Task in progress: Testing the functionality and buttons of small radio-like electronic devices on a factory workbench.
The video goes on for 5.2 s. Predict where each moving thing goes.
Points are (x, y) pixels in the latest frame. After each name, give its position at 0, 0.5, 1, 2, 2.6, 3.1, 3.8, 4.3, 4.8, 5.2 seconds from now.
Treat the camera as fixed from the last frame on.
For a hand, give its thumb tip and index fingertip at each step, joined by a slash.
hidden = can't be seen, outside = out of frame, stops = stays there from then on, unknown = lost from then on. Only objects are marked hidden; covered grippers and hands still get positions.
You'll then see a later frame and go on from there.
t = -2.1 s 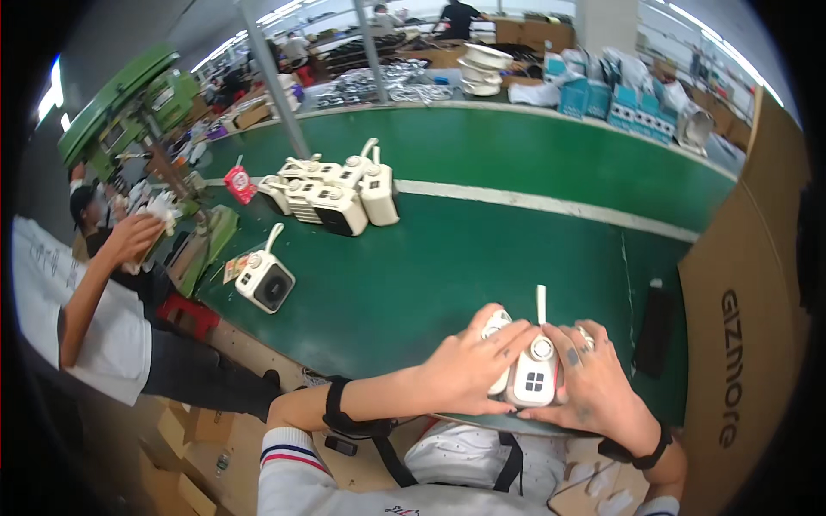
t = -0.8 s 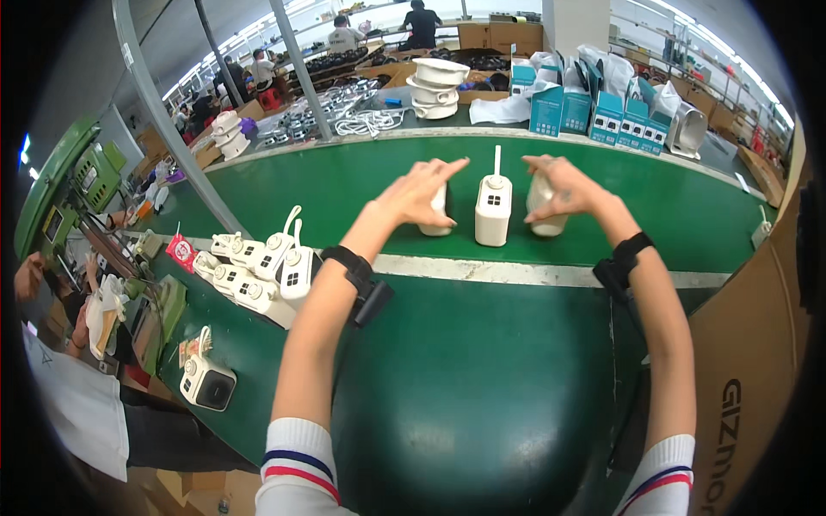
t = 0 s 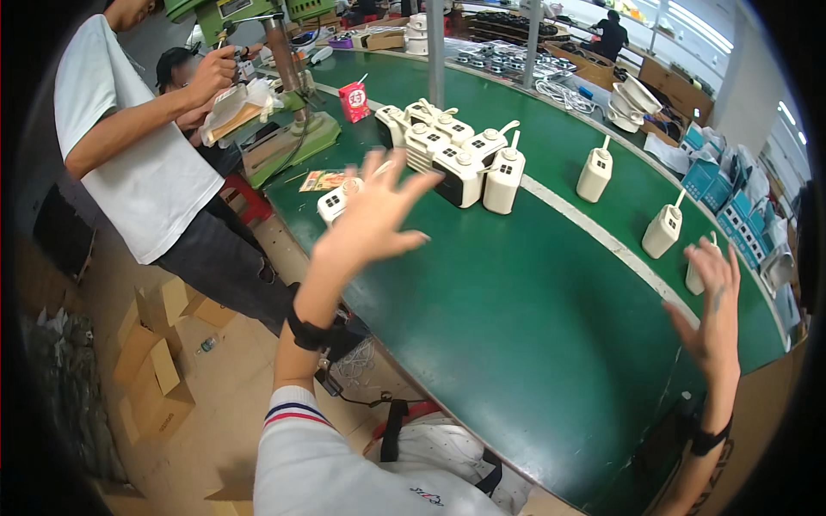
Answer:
cream portable speaker with strap: (341, 204) (440, 284) (574, 416) (550, 412) (558, 409) (557, 412) (556, 418) (556, 424) (563, 420) (566, 423)
left hand: (417, 239)/(437, 178) (428, 321)/(448, 256) (541, 455)/(566, 431) (520, 436)/(538, 414) (522, 436)/(545, 424) (520, 437)/(544, 414) (520, 442)/(537, 435) (523, 449)/(540, 440) (521, 460)/(547, 443) (531, 460)/(563, 444)
right hand: (678, 307)/(691, 253) (543, 478)/(539, 470) (540, 452)/(598, 421) (514, 447)/(547, 424) (517, 450)/(528, 444) (513, 444)/(552, 425) (517, 448)/(554, 425) (515, 451)/(564, 432) (511, 460)/(538, 446) (538, 454)/(552, 443)

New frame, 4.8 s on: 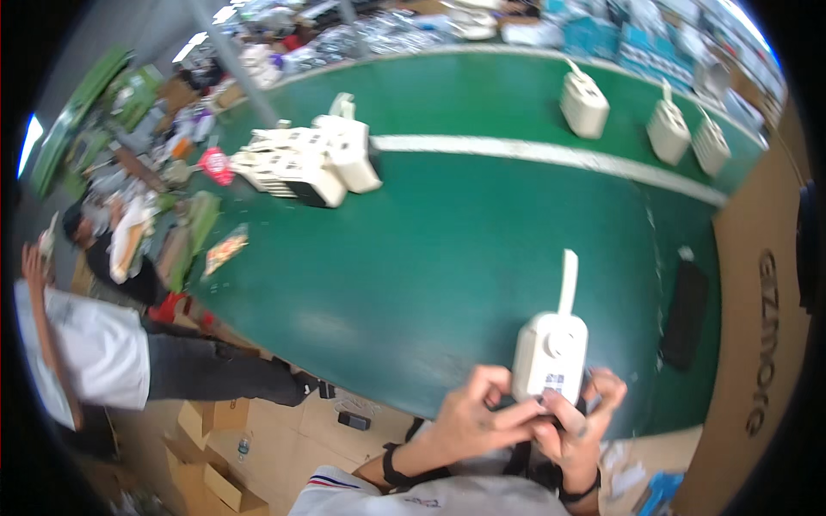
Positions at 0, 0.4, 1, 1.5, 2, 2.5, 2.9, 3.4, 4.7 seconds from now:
cream portable speaker with strap: hidden hidden hidden hidden hidden (245, 288) (245, 288) (245, 288) (495, 360)
left hand: (530, 420)/(538, 397) (539, 417)/(554, 394) (529, 415)/(544, 395) (533, 410)/(550, 384) (534, 408)/(547, 383) (533, 408)/(546, 383) (534, 408)/(549, 384) (258, 325)/(230, 308) (494, 411)/(482, 388)
right hand: (518, 426)/(535, 402) (542, 409)/(549, 392) (546, 403)/(551, 386) (547, 402)/(551, 385) (546, 400)/(552, 384) (546, 400)/(553, 383) (548, 399)/(554, 387) (539, 417)/(567, 385) (531, 412)/(552, 378)

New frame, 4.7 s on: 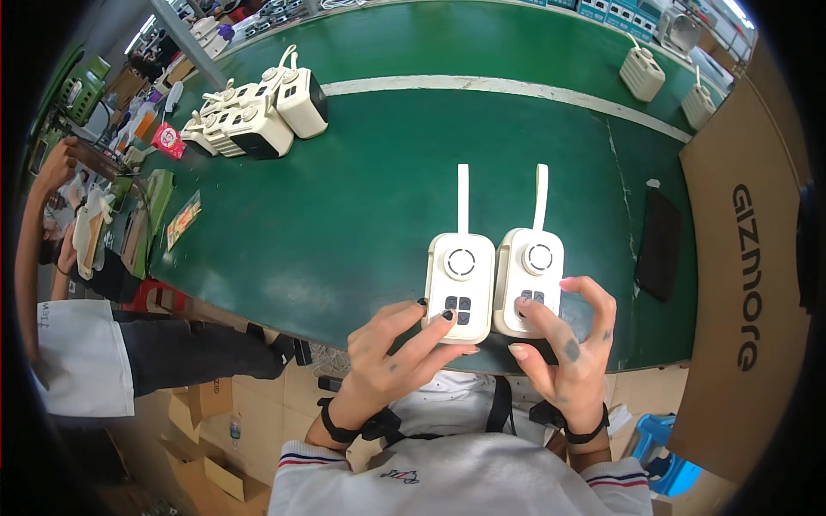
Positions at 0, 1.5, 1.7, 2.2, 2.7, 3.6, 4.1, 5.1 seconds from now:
right hand: (507, 346)/(524, 305) (556, 356)/(588, 323) (561, 358)/(594, 328) (557, 355)/(587, 329) (553, 357)/(580, 330) (550, 359)/(575, 331) (539, 355)/(563, 324) (513, 344)/(521, 313)

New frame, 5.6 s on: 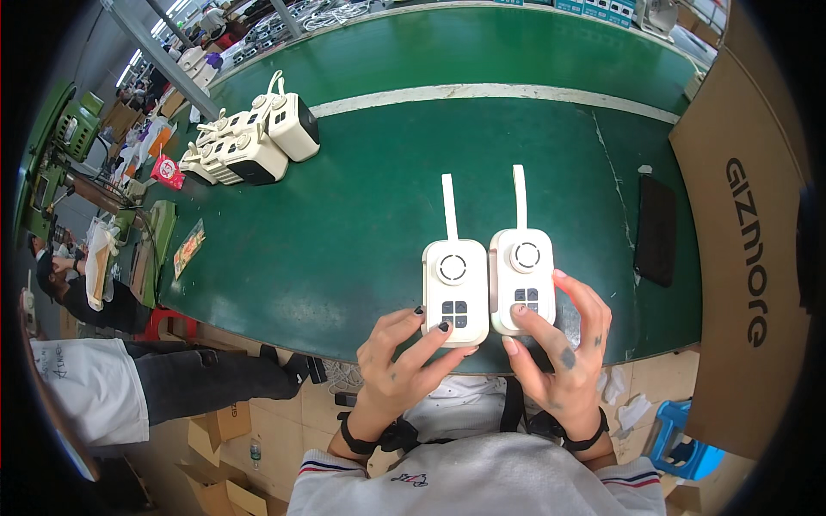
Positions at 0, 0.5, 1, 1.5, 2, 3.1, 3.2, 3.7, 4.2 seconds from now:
cream portable speaker with strap: (523, 281) (522, 282) (523, 279) (540, 251) (539, 48) (568, 32) stops
right hand: (512, 343)/(518, 311) (513, 343)/(517, 313) (508, 347)/(520, 295) (553, 293)/(561, 220) (533, 46)/(547, 32) (543, 348)/(542, 335) (507, 355)/(506, 334) (467, 358)/(459, 325) (467, 356)/(464, 322)

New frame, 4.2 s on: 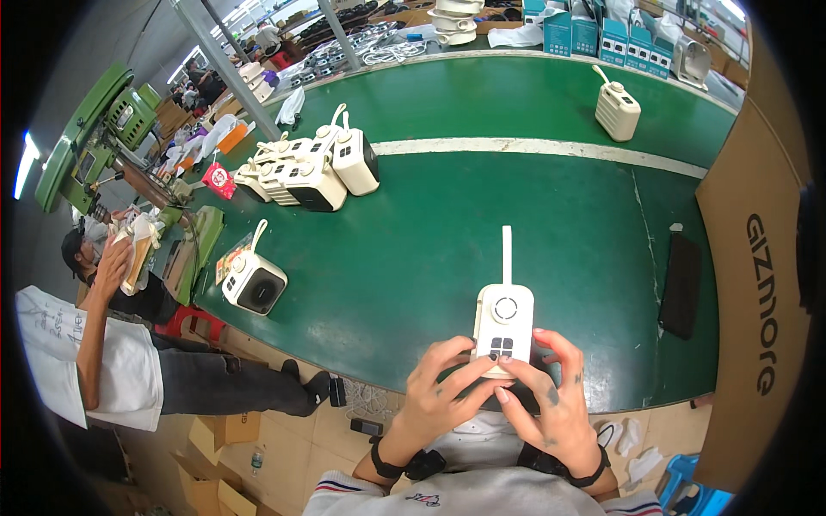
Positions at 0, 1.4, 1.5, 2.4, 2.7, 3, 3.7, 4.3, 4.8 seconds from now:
cream portable speaker with strap: (503, 330) (520, 114) (532, 104) (548, 106) stops
cream portable speaker with strap: (254, 283) (268, 282) (280, 280) (496, 330) (521, 346) (533, 346) stops
left hand: (496, 376)/(490, 355) (271, 298)/(249, 277) (283, 300)/(259, 278) (512, 379)/(489, 346) (532, 396)/(517, 368) (536, 399)/(522, 373) (531, 401)/(518, 375) (523, 398)/(511, 381) (532, 405)/(520, 375)
right hand: (501, 393)/(505, 362) (524, 128)/(516, 77) (532, 121)/(527, 72) (616, 210)/(612, 97) (585, 400)/(606, 339) (524, 419)/(540, 368) (547, 392)/(562, 344) (652, 316)/(682, 285) (657, 315)/(681, 286)

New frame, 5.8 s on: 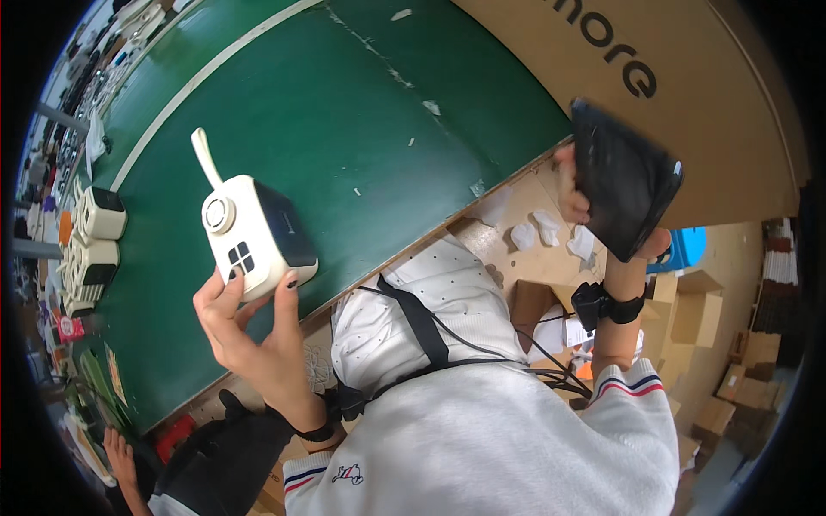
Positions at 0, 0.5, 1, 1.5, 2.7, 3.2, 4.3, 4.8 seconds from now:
cream portable speaker with strap: (258, 239) (250, 238) (256, 238) (260, 234) (266, 232) (266, 233) (277, 233) (284, 228)
black smartphone: (623, 178) (553, 264) (467, 269) (416, 281) (406, 290) (407, 290) (359, 299) hidden
left hand: (286, 276)/(243, 272) (257, 274)/(219, 270) (264, 278)/(224, 271) (290, 278)/(237, 270) (321, 280)/(253, 265) (326, 279)/(253, 265) (331, 284)/(264, 267) (334, 276)/(273, 257)
right hand: (672, 248)/(560, 144) (575, 304)/(521, 260) (464, 290)/(467, 250) (428, 287)/(417, 255) (436, 264)/(427, 255) (435, 259)/(426, 248) (470, 332)/(433, 303) (334, 273)/(258, 201)

